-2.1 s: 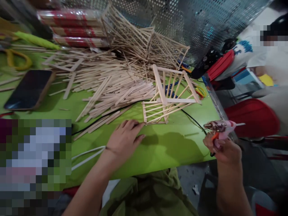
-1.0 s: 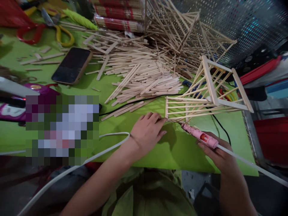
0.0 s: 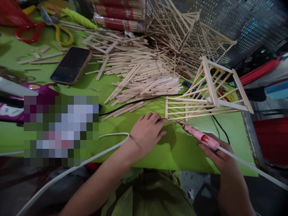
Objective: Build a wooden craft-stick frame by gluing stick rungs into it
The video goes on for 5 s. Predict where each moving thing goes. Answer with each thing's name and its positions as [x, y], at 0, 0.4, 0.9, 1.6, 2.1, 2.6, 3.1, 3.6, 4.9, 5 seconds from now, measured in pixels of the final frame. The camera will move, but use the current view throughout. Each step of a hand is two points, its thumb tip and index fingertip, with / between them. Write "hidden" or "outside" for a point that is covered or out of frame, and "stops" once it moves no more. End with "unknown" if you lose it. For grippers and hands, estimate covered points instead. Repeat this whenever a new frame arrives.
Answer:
pink hot glue gun: [202, 137] [202, 137] [232, 130] [222, 128] stops
twisted craft-stick frame with square ends: [210, 95] [210, 95] [210, 95] [210, 95] [202, 99] [208, 102] [235, 120] [219, 92] [189, 104] [189, 104]
left hand: [162, 130]/[165, 121] [162, 130]/[166, 121] [157, 128]/[165, 121] [172, 111]/[172, 102] [209, 68]/[193, 81] [221, 76]/[205, 86] [232, 113]/[208, 107] [179, 114]/[174, 105] [157, 113]/[159, 106] [158, 118]/[157, 113]
right hand: [199, 145]/[197, 136] [199, 145]/[197, 137] [230, 133]/[223, 139] [253, 125]/[237, 124] [240, 66]/[228, 85] [247, 78]/[235, 91] outside/[271, 125] [208, 133]/[200, 132] [225, 135]/[223, 131] [234, 136]/[235, 133]

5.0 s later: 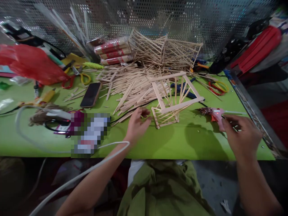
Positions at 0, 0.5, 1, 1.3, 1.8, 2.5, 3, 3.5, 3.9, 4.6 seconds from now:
pink hot glue gun: [216, 115] [216, 115] [217, 114] [226, 112] [219, 114] [203, 124] [194, 123] stops
twisted craft-stick frame with square ends: [173, 101] [173, 99] [173, 96] [173, 96] [174, 96] [178, 96] [182, 96] [183, 95] stops
left hand: [150, 116]/[149, 113] [163, 128]/[165, 126] [162, 123]/[162, 128] [163, 122]/[163, 127] [163, 123]/[163, 127] [157, 135]/[159, 127] stops
right hand: [223, 119]/[224, 116] [217, 121]/[221, 121] [219, 122]/[221, 119] [224, 124]/[226, 116] [215, 127]/[215, 121] [200, 132]/[198, 134] [192, 129]/[192, 133] [190, 132]/[188, 131] [190, 131]/[189, 132] [189, 131]/[192, 135]

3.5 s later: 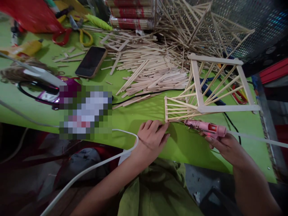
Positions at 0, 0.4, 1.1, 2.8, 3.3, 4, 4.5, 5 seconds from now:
pink hot glue gun: [208, 128] [209, 128] [208, 128] [208, 129] [208, 129] [211, 129] [248, 123] [232, 124]
twisted craft-stick frame with square ends: [211, 93] [212, 93] [212, 92] [212, 92] [212, 92] [208, 92] [203, 93] [203, 94]
right hand: [203, 137]/[198, 135] [203, 137]/[198, 136] [203, 136]/[201, 140] [202, 137]/[204, 142] [202, 137]/[201, 139] [205, 137]/[198, 134] [240, 122]/[233, 126] [234, 122]/[237, 126]

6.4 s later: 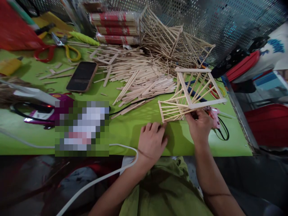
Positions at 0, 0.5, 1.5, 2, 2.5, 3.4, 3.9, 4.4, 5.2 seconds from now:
pink hot glue gun: [214, 117] [214, 117] [214, 117] [215, 115] [215, 116] [202, 125] [201, 125] [199, 126] [193, 134]
twisted craft-stick frame with square ends: [191, 96] [191, 96] [187, 98] [184, 101] [184, 101] [194, 99] [195, 98] stops
right hand: [186, 111]/[187, 114] [186, 111]/[187, 114] [185, 112]/[184, 114] [212, 116]/[215, 115] [214, 118]/[214, 117] [198, 130]/[197, 133] [195, 131]/[195, 131] [195, 132]/[194, 133] [191, 136]/[190, 134]

